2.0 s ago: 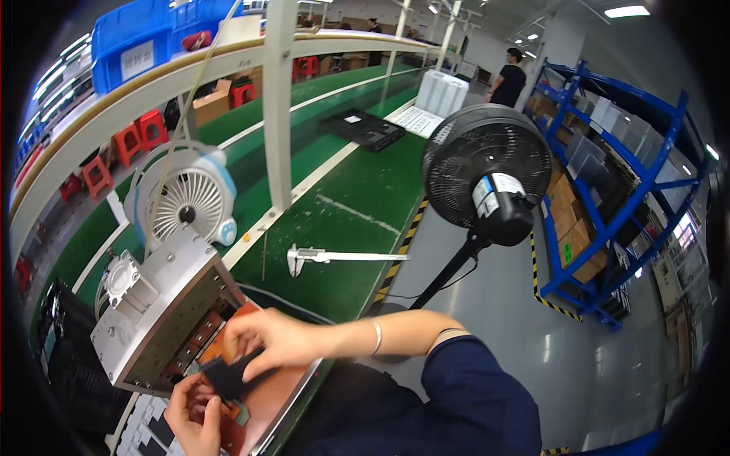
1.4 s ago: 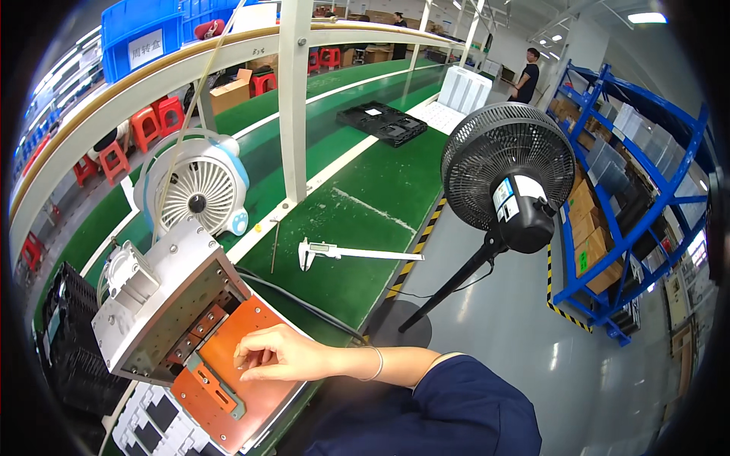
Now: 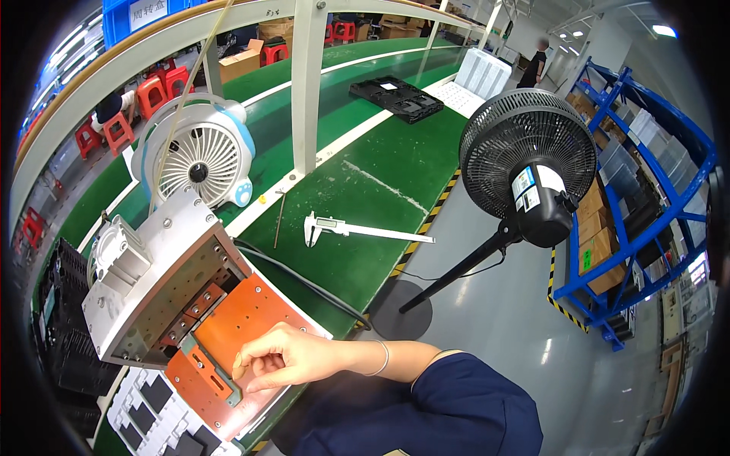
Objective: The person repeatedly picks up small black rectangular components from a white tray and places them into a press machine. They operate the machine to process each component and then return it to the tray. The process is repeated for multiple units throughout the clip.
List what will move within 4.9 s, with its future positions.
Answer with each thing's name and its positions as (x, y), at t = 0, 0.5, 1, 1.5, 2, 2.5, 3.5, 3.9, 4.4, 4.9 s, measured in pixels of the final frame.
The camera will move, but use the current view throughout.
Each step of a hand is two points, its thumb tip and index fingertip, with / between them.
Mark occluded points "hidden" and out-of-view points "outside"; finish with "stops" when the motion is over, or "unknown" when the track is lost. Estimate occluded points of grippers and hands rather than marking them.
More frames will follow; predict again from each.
black notched rectangular component: (143, 417) (143, 417) (143, 417) (143, 417) (143, 417) (143, 417) (238, 360) (289, 325) (290, 345) (295, 354)
left hand: outside outside/(159, 454) outside outside outside outside (243, 390)/(221, 395) (271, 432)/(254, 421) (300, 415)/(262, 369) (305, 419)/(271, 374)
right hand: (252, 390)/(240, 377) (264, 371)/(254, 363) (284, 355)/(284, 347) (283, 355)/(280, 350) (266, 371)/(257, 362) (283, 361)/(278, 355) (268, 407)/(252, 386) (284, 327)/(269, 306) (251, 341)/(234, 336) (256, 346)/(229, 341)

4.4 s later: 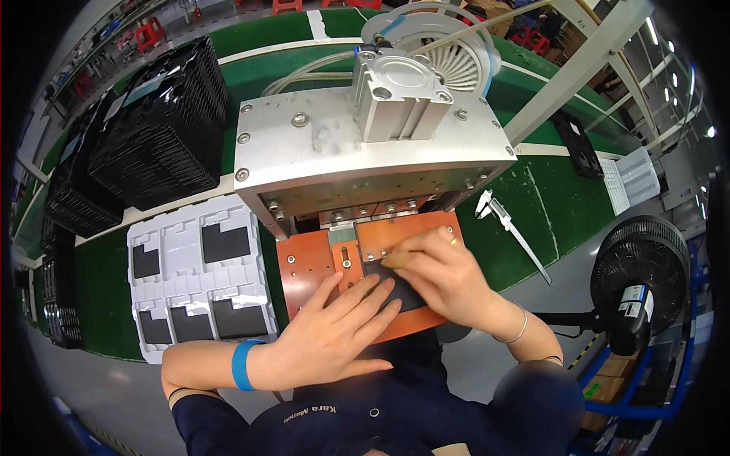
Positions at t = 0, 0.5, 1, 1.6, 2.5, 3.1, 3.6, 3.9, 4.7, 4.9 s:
black notched rectangular component: (396, 287) (392, 296) (393, 294) (393, 291) (393, 289) (391, 291) (392, 290) (395, 285) (392, 267) (394, 271)
right hand: (405, 271)/(398, 258) (399, 277)/(380, 257) (413, 273)/(397, 261) (410, 271)/(398, 259) (408, 272)/(391, 258) (402, 272)/(382, 261) (402, 281)/(395, 252) (413, 310)/(411, 277) (408, 289)/(408, 262) (408, 291)/(411, 265)

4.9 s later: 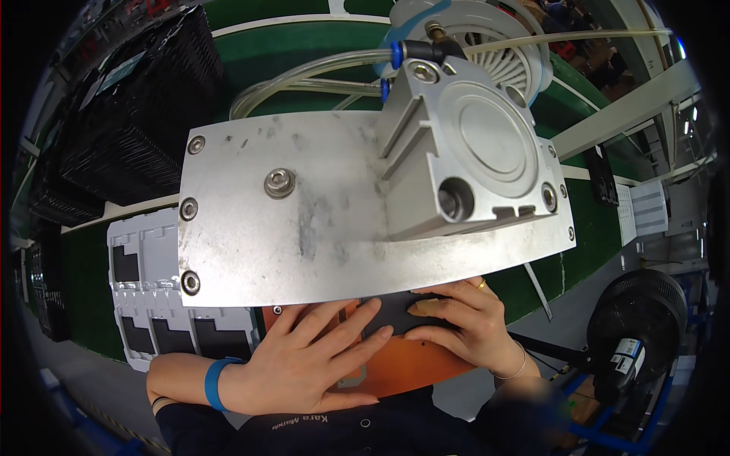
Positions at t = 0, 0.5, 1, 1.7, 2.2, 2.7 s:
black notched rectangular component: (396, 311) (397, 323) (397, 329) (427, 305) (143, 292) (169, 247)
left hand: (375, 403)/(382, 337) (375, 403)/(381, 339) (373, 405)/(381, 341) (378, 366)/(379, 316) (131, 292)/(129, 272) (125, 271)/(119, 268)
right hand: (410, 339)/(417, 313) (409, 341)/(417, 312) (409, 340)/(417, 312) (437, 333)/(452, 298) (385, 371)/(402, 350) (378, 353)/(385, 344)

